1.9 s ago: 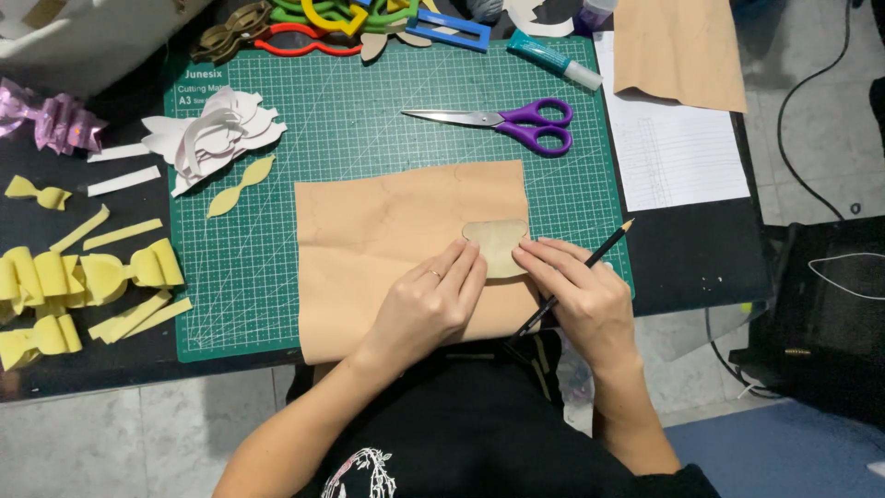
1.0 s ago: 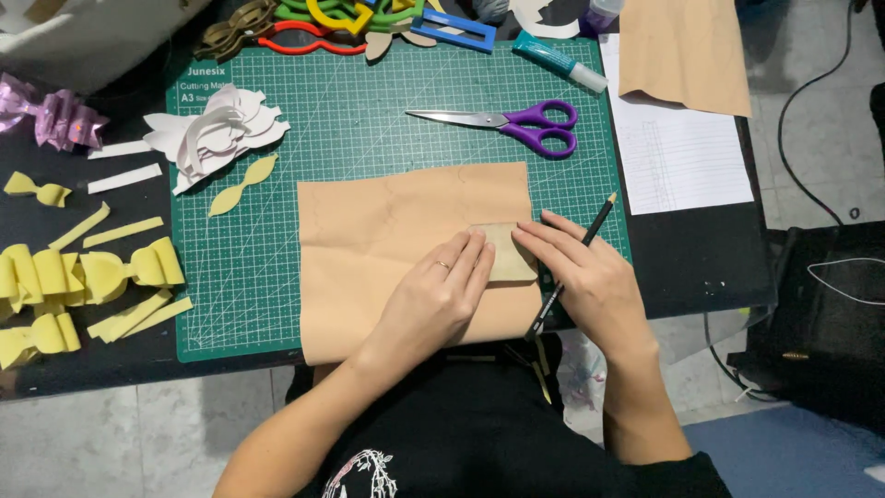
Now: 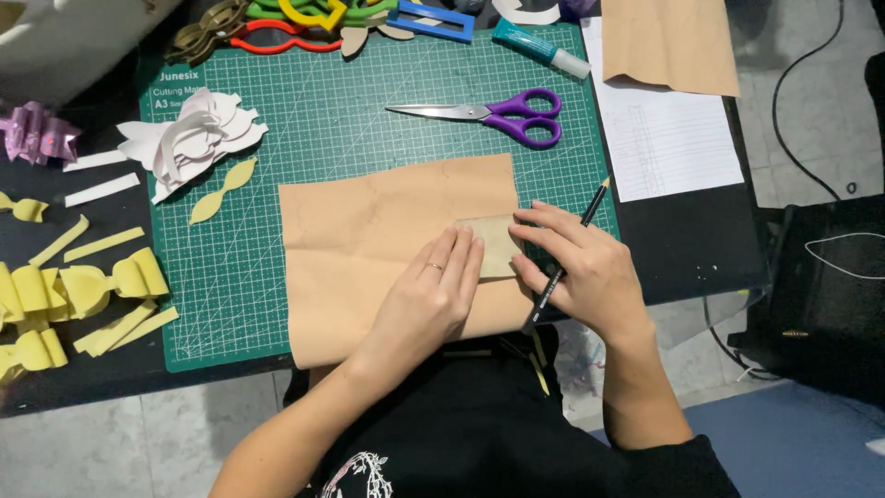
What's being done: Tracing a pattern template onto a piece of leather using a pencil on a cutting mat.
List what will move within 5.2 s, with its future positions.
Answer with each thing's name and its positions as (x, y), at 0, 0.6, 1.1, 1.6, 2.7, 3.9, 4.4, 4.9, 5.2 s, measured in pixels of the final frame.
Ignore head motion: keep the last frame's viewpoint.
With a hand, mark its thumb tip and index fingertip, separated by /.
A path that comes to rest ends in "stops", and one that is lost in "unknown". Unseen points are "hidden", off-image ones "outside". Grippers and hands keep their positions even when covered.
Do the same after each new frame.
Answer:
black pencil: (567, 253) (569, 253) (561, 194) (489, 220) (770, 296) (519, 206) stops
left hand: (468, 276)/(481, 244) (535, 327)/(500, 257) (550, 324)/(502, 260) (555, 325)/(506, 269) (552, 321)/(501, 247) (546, 323)/(507, 261) stops
right hand: (516, 254)/(513, 237) (519, 256)/(513, 237) (505, 208)/(509, 203) (451, 231)/(443, 225) (719, 258)/(703, 223) (486, 230)/(503, 221) stops

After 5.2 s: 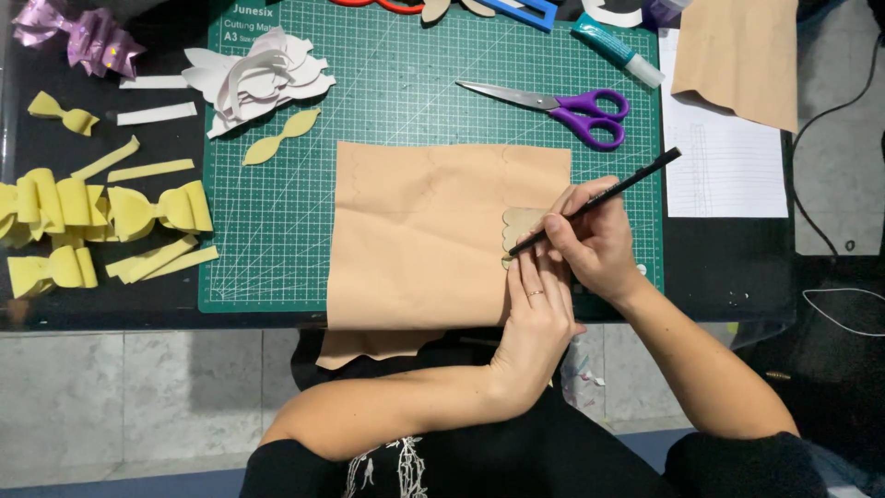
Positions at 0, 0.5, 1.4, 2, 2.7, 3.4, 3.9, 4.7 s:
black pencil: (590, 203) (604, 201) (601, 198) (605, 196) (603, 193) (606, 181) (604, 178) (608, 174)
left hand: (579, 326)/(550, 256) (580, 325)/(547, 261) (580, 325)/(555, 249) (580, 323)/(555, 245) (593, 337)/(554, 244) stops
right hand: (548, 218)/(572, 211) (560, 209)/(584, 205) (557, 207)/(581, 201) (563, 203)/(586, 197) (562, 201)/(585, 195) (564, 190)/(587, 183) (563, 187)/(586, 179) (568, 181)/(589, 175)

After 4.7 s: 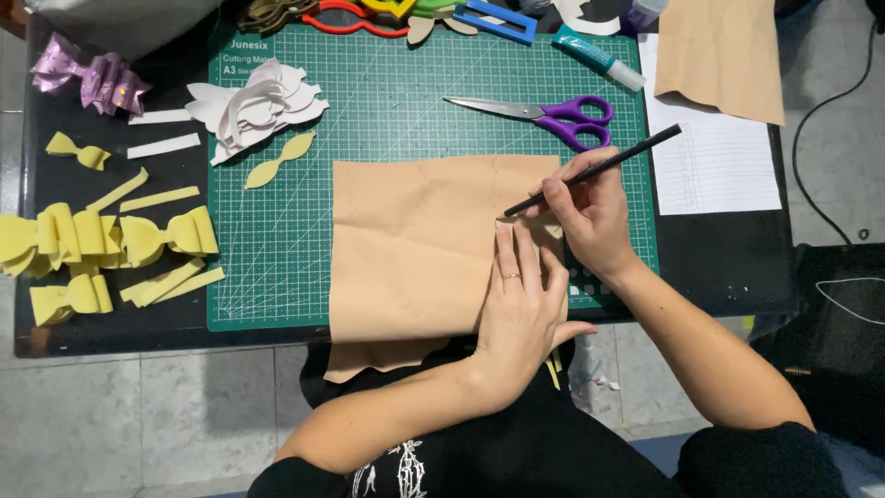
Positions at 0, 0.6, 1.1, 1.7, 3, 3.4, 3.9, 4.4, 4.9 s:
black pencil: (588, 173) (600, 177) (696, 197) (658, 252) (664, 247) (670, 249) (665, 252) (656, 242) (665, 241)
left hand: (593, 329)/(541, 249) (591, 327)/(541, 251) (544, 287)/(538, 251) (529, 269)/(546, 264) (522, 280)/(554, 269) (525, 285)/(557, 269) stops
right hand: (549, 181)/(570, 175) (559, 181)/(582, 176) (647, 188)/(678, 186) (588, 257)/(614, 255) (599, 249)/(624, 252) (603, 247)/(629, 252) (597, 248)/(619, 252) (590, 243)/(614, 244) (602, 238)/(625, 241)

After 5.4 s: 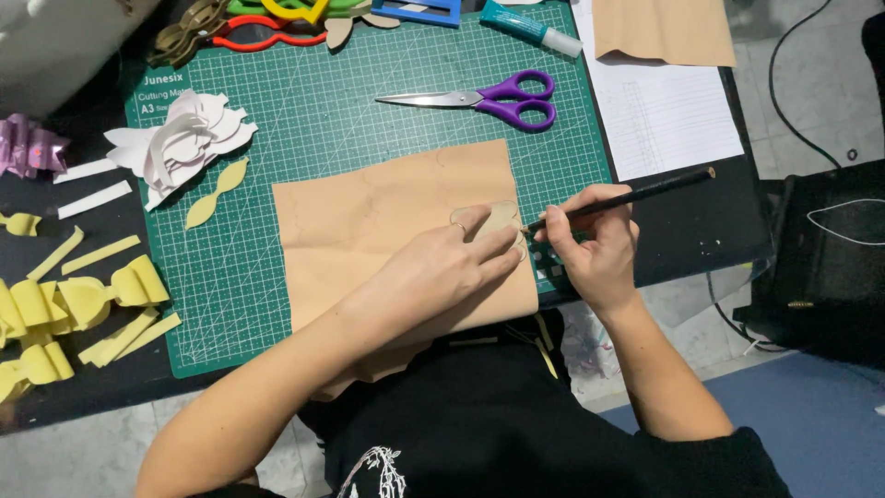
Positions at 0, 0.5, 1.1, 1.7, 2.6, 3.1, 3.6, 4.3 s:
black pencil: (617, 202) (626, 186) (609, 187) (613, 183) (604, 193) (625, 215) stops
left hand: (489, 272)/(515, 251) (487, 268)/(515, 250) (493, 269)/(516, 249) (501, 270)/(519, 250) (507, 273)/(519, 254) (504, 269)/(518, 251) stops
right hand: (552, 207)/(575, 207) (558, 191)/(581, 193) (546, 195)/(568, 195) (552, 190)/(573, 189) (541, 195)/(564, 193) (559, 210)/(583, 212) (549, 211)/(569, 210) (554, 212)/(576, 216)

